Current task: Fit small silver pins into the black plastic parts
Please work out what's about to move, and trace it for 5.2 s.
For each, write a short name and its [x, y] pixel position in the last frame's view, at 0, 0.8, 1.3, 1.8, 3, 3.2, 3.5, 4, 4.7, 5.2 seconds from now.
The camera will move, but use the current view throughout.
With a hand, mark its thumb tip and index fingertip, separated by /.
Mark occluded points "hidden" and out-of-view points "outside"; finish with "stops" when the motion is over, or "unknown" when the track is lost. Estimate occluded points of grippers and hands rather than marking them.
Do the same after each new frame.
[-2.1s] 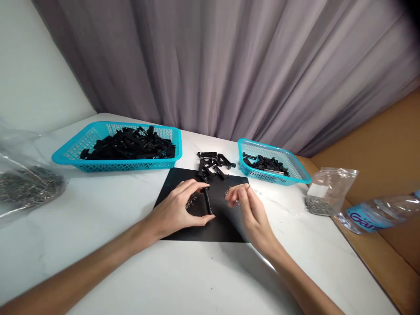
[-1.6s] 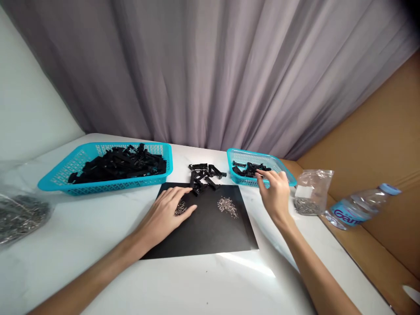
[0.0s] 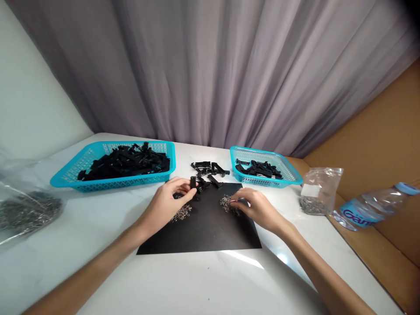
black plastic part: [193, 184] [203, 215] [208, 212] [207, 211] [213, 221] [214, 223] stops
thin flat metal tool: hidden hidden hidden [243, 207] [237, 213] [239, 220] [230, 230] [223, 230] [224, 219] [223, 225]
left hand: [197, 188]/[194, 189] [212, 213]/[204, 207] [207, 201]/[211, 199] [207, 205]/[207, 206] [218, 245]/[217, 209] [220, 246]/[218, 208] [220, 247]/[219, 208] [220, 246]/[220, 208] [219, 241]/[219, 207] [217, 236]/[220, 208]
right hand: [233, 202]/[230, 205] [234, 204]/[233, 207] [238, 202]/[236, 205] [237, 204]/[236, 206] [229, 209]/[223, 207] [228, 210]/[228, 198] [228, 214]/[226, 203] [225, 215]/[220, 210] [226, 210]/[222, 212] [226, 212]/[222, 218]

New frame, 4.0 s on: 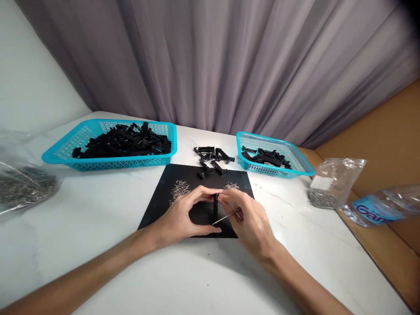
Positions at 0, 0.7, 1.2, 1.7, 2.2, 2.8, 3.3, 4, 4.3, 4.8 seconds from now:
black plastic part: [215, 209] [215, 210] [216, 210] [214, 209] [216, 214] [218, 217] [219, 219] [216, 214] stops
thin flat metal tool: [224, 218] [226, 206] [224, 212] [222, 219] [224, 216] [230, 225] [231, 222] [238, 225] [248, 200] [232, 202]
left hand: [220, 233]/[221, 194] [219, 228]/[220, 193] [216, 222]/[221, 194] [219, 228]/[219, 194] [219, 235]/[222, 197] [219, 243]/[224, 200] [220, 245]/[225, 201] [219, 240]/[222, 197] [219, 240]/[222, 198] [220, 235]/[219, 201]
right hand: [226, 202]/[221, 197] [228, 196]/[223, 198] [228, 199]/[223, 205] [226, 203]/[219, 202] [225, 202]/[222, 208] [230, 204]/[224, 205] [230, 202]/[225, 205] [229, 204]/[221, 201] [231, 194]/[227, 202] [234, 190]/[234, 201]

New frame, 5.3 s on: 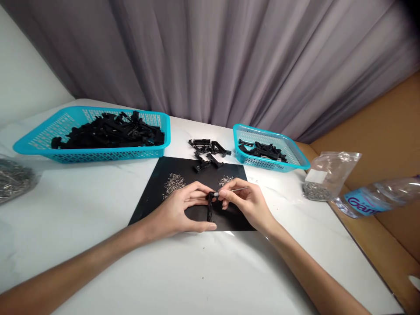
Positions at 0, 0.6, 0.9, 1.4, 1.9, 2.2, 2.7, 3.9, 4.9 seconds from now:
black plastic part: [209, 207] [209, 209] [192, 171] [161, 150] [161, 151] [167, 155] [192, 186] [195, 189] [196, 192]
thin flat metal tool: [218, 194] [216, 195] [247, 176] hidden hidden hidden hidden hidden hidden
left hand: [216, 230]/[215, 197] [215, 233]/[216, 197] [196, 191]/[195, 167] [173, 156]/[166, 146] [174, 159]/[167, 149] [180, 170]/[172, 152] [197, 209]/[197, 170] [196, 203]/[200, 173] [200, 210]/[201, 177]
right hand: [220, 192]/[221, 195] [217, 194]/[216, 196] [239, 178]/[228, 188] [167, 219]/[159, 199] [170, 193]/[164, 196] [179, 190]/[178, 193] [201, 196]/[203, 194] [200, 206]/[196, 209] [223, 182]/[214, 195]

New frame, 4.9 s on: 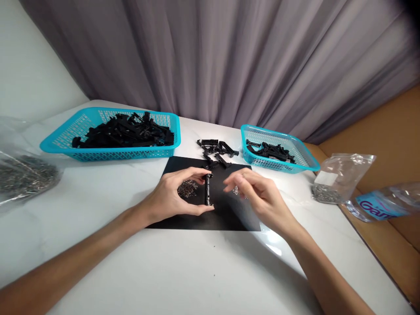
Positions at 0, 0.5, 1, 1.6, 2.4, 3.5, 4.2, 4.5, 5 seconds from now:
black plastic part: [207, 190] [206, 190] [204, 186] [242, 169] [275, 154] hidden hidden hidden hidden
black plastic part: hidden hidden hidden [207, 161] [207, 161] [208, 163] [209, 165] [205, 170] [205, 178]
left hand: [211, 208]/[212, 176] [207, 204]/[210, 176] [206, 199]/[206, 173] [208, 194]/[204, 164] [199, 180]/[201, 172] [205, 159]/[203, 159] [212, 171]/[212, 172] [214, 173]/[207, 174] [214, 178]/[206, 178]
right hand: [235, 181]/[225, 193] [227, 188]/[220, 197] [231, 184]/[219, 195] [245, 168]/[242, 170] [288, 152]/[285, 156] [241, 182]/[235, 178] [240, 186]/[237, 188] [233, 191]/[225, 181] [242, 182]/[239, 184]

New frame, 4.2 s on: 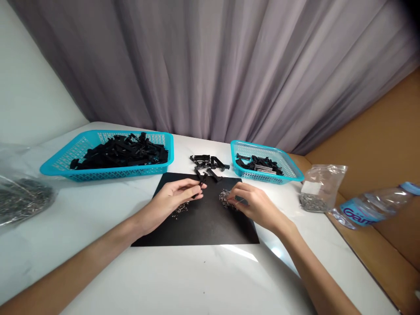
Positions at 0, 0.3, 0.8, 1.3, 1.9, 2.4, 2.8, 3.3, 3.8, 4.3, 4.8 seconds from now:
black plastic part: [200, 182] [197, 187] [197, 195] [197, 194] [200, 200] [201, 199] [205, 197] [207, 199] [208, 209] [210, 211] [210, 213]
left hand: [203, 188]/[204, 188] [205, 190]/[199, 191] [205, 194]/[199, 194] [206, 197]/[202, 190] [199, 181]/[204, 191] [200, 183]/[203, 193] [202, 187]/[210, 193] [211, 215]/[209, 204] [213, 229]/[212, 197] [216, 234]/[212, 197] [217, 235]/[212, 200]
right hand: [232, 200]/[228, 202] [225, 205]/[218, 196] [233, 196]/[231, 198] [237, 195]/[235, 197] [229, 202]/[222, 195] [234, 194]/[231, 195] [232, 194]/[232, 197] [233, 193]/[231, 198] [231, 191]/[233, 196] [219, 198]/[217, 199] [215, 200]/[212, 201]

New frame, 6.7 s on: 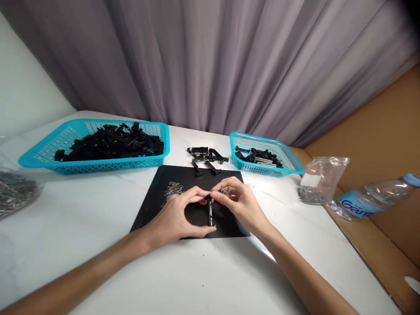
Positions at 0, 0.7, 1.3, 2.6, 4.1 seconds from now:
black plastic part: [209, 211] [208, 212] [187, 171] [198, 194] [200, 196]
left hand: [213, 230]/[211, 201] [211, 233]/[211, 200] [193, 186]/[189, 168] [201, 211]/[203, 179] [200, 211]/[205, 181]
right hand: [213, 190]/[213, 192] [221, 189]/[217, 196] [228, 189]/[217, 202] [208, 204]/[207, 203] [207, 209]/[204, 214]

